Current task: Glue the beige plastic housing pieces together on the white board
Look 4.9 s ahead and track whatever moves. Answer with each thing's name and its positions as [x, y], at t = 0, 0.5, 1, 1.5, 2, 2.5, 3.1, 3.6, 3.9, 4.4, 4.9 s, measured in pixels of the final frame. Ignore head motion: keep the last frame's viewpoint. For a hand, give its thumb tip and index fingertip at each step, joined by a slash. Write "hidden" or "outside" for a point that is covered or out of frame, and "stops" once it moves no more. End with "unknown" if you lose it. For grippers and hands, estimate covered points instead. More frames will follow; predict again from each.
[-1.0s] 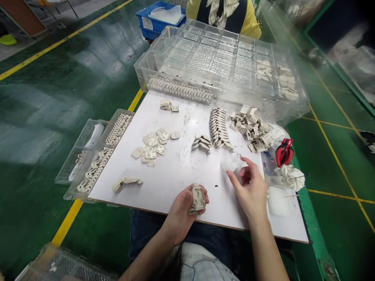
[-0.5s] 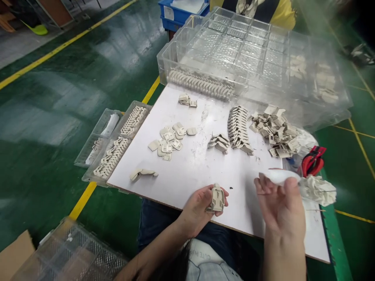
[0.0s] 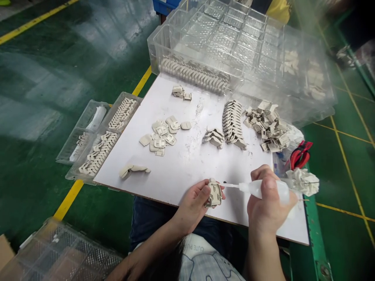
beige plastic housing body: [214, 194] [216, 193] [216, 194] [216, 194] [216, 193] [216, 193] [216, 193] [216, 192] [212, 193] [196, 198] [172, 195]
translucent glue bottle: [265, 190] [261, 190] [261, 190] [260, 190] [267, 195] [263, 193] [264, 197] [268, 196] [262, 167] [231, 160] [231, 160]
left hand: [208, 184]/[220, 191] [211, 186]/[219, 191] [212, 187]/[219, 190] [212, 186]/[220, 189] [213, 185]/[222, 189] [213, 186]/[222, 188] [213, 185]/[223, 190] [213, 185]/[222, 190] [206, 180]/[222, 191] [192, 202]/[205, 190] [161, 202]/[180, 186]
right hand: [265, 176]/[263, 198] [261, 177]/[257, 198] [260, 175]/[256, 197] [260, 175]/[256, 197] [266, 179]/[263, 201] [261, 179]/[259, 200] [261, 182]/[261, 204] [269, 181]/[265, 201] [267, 167]/[250, 169] [232, 163]/[236, 158] [181, 127]/[176, 127]

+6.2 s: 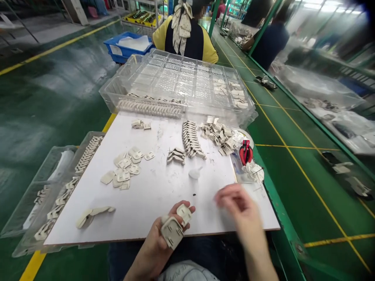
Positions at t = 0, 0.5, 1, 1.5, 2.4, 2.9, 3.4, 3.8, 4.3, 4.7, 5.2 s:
beige plastic housing body: [172, 233] [169, 211] [168, 210] [167, 210] [168, 208] [169, 210] [170, 228] [175, 211] [175, 212] [177, 207] [183, 210]
flat beige cover plate: [184, 214] [181, 202] [178, 202] [178, 202] [181, 199] [182, 202] [187, 214] [192, 209] [180, 213] [179, 210] [183, 214]
thin metal needle: hidden [256, 174] [229, 182] [192, 194] [267, 181] [246, 178] stops
left hand: [163, 236]/[180, 220] [160, 209]/[174, 201] [159, 209]/[176, 201] [159, 208]/[175, 200] [160, 203]/[175, 198] [161, 207]/[178, 202] [160, 229]/[183, 226] [174, 219]/[181, 201] [180, 218]/[182, 202] [179, 211]/[188, 206] [184, 216]/[184, 212]
right hand: [224, 192]/[227, 195] [258, 168]/[262, 174] unknown

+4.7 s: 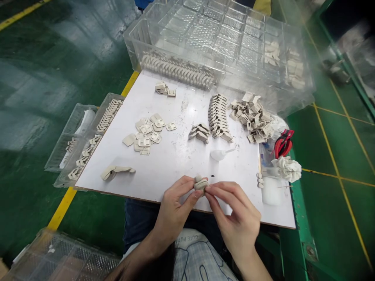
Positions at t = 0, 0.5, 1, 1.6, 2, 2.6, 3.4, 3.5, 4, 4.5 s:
beige plastic housing body: [200, 183] [206, 188] [207, 190] [205, 191] [206, 192] [207, 196] [209, 190] [205, 190] [200, 186] [206, 187]
flat beige cover plate: [202, 187] [206, 192] [207, 193] [205, 194] [206, 195] [207, 198] [209, 193] [205, 192] [200, 188] [206, 189]
crumpled white tissue: [287, 169] [287, 169] [287, 169] [287, 169] [287, 169] [287, 169] [287, 169] [287, 169] [287, 169] [317, 213]
left hand: [203, 188]/[211, 185] [206, 193]/[207, 190] [203, 192]/[207, 198] [203, 188]/[202, 196] [203, 192]/[203, 199] [208, 191]/[207, 195] [207, 192]/[206, 194] [205, 190]/[204, 192] [199, 185]/[197, 186] [201, 187]/[201, 187]
right hand: [211, 194]/[208, 187] [211, 193]/[208, 192] [210, 194]/[210, 196] [208, 193]/[208, 192] [210, 194]/[210, 198] [217, 193]/[210, 192] [212, 196]/[209, 196] [216, 198]/[210, 194] [309, 170]/[307, 170] [353, 207]/[353, 217]

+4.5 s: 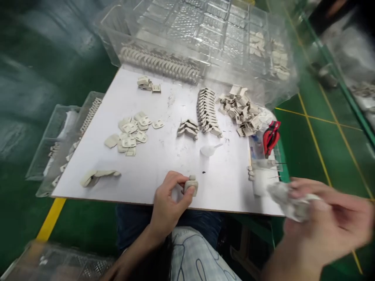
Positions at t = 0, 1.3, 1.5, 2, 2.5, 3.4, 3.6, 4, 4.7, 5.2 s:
beige plastic housing body: [191, 186] [188, 188] [187, 188] [189, 190] [187, 189] [181, 187] stops
flat beige cover plate: [191, 188] [188, 190] [187, 189] [189, 192] [187, 192] [181, 189] stops
crumpled white tissue: [293, 201] [209, 176] [212, 176] [210, 174] [211, 174] [207, 174] [213, 182] [218, 181] [262, 157] [262, 157]
right hand: [323, 192]/[324, 201] [203, 190]/[194, 187] [207, 187]/[199, 186] [204, 191]/[195, 189] [210, 187]/[204, 185] [206, 185]/[198, 184] [215, 179]/[214, 178] [222, 187]/[226, 179] [269, 159]/[270, 163] [243, 195]/[239, 187]

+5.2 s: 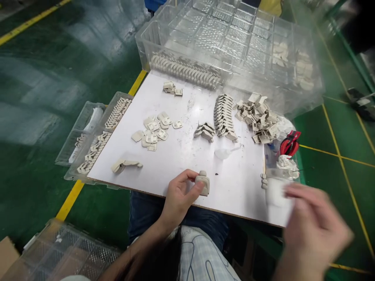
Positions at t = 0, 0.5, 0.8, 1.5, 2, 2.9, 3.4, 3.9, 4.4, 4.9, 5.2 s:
beige plastic housing body: [202, 184] [205, 186] [184, 170] [190, 170] [205, 192] [198, 181] stops
translucent glue bottle: [222, 154] [222, 154] [222, 154] [222, 154] [222, 154] [243, 155] [264, 167] [261, 173] [257, 172] stops
flat beige cover plate: [202, 186] [204, 184] [184, 167] [191, 168] [207, 194] [198, 177] stops
beige plastic bracket piece: hidden hidden hidden hidden [234, 177] [213, 173] stops
left hand: [203, 180]/[201, 184] [200, 187]/[215, 182] [180, 167]/[192, 166] [187, 166]/[198, 166] [208, 199]/[214, 190] [192, 173]/[206, 175] [189, 174]/[205, 178] [189, 172]/[206, 181] stops
right hand: [263, 198]/[259, 190] [210, 196]/[206, 194] [261, 135]/[258, 134] [238, 119]/[237, 120] [240, 171]/[240, 174] [238, 154]/[237, 154] [270, 152]/[260, 168] [258, 158]/[256, 180] [255, 157]/[253, 179] [252, 156]/[249, 179] [253, 157]/[249, 179]

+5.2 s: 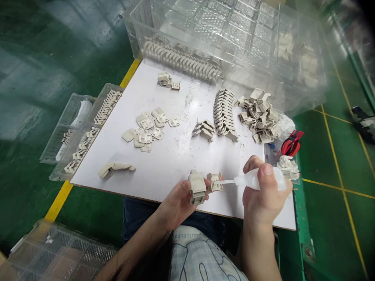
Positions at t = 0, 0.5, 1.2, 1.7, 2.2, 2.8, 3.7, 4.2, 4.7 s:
beige plastic housing body: [197, 188] [197, 187] [197, 188] [206, 188] [212, 187] [211, 187] [210, 186] [218, 201] [218, 224]
translucent glue bottle: [263, 180] [270, 179] [247, 158] [236, 159] stops
flat beige cover plate: [197, 183] [197, 183] [196, 182] [204, 180] [210, 178] [209, 178] [208, 177] [217, 195] [217, 224]
thin metal needle: hidden hidden hidden [301, 170] [349, 198] [241, 186] [349, 192] [326, 178] [326, 178]
beige plastic bracket piece: [215, 182] [215, 182] [215, 181] [222, 179] [227, 181] [225, 181] [226, 179] [236, 193] [234, 206]
left hand: [189, 177]/[208, 185] [189, 178]/[209, 186] [189, 177]/[207, 181] [197, 175]/[212, 177] [202, 174]/[219, 176] [202, 174]/[216, 177] [202, 172]/[219, 176] [211, 189]/[227, 191] [218, 240]/[220, 221]
right hand: [262, 163]/[256, 187] [270, 163]/[266, 186] [250, 158]/[241, 158] [316, 170]/[330, 173] [335, 172]/[313, 178] [269, 177]/[255, 185] outside [340, 190]/[333, 189] [244, 197]/[220, 200]

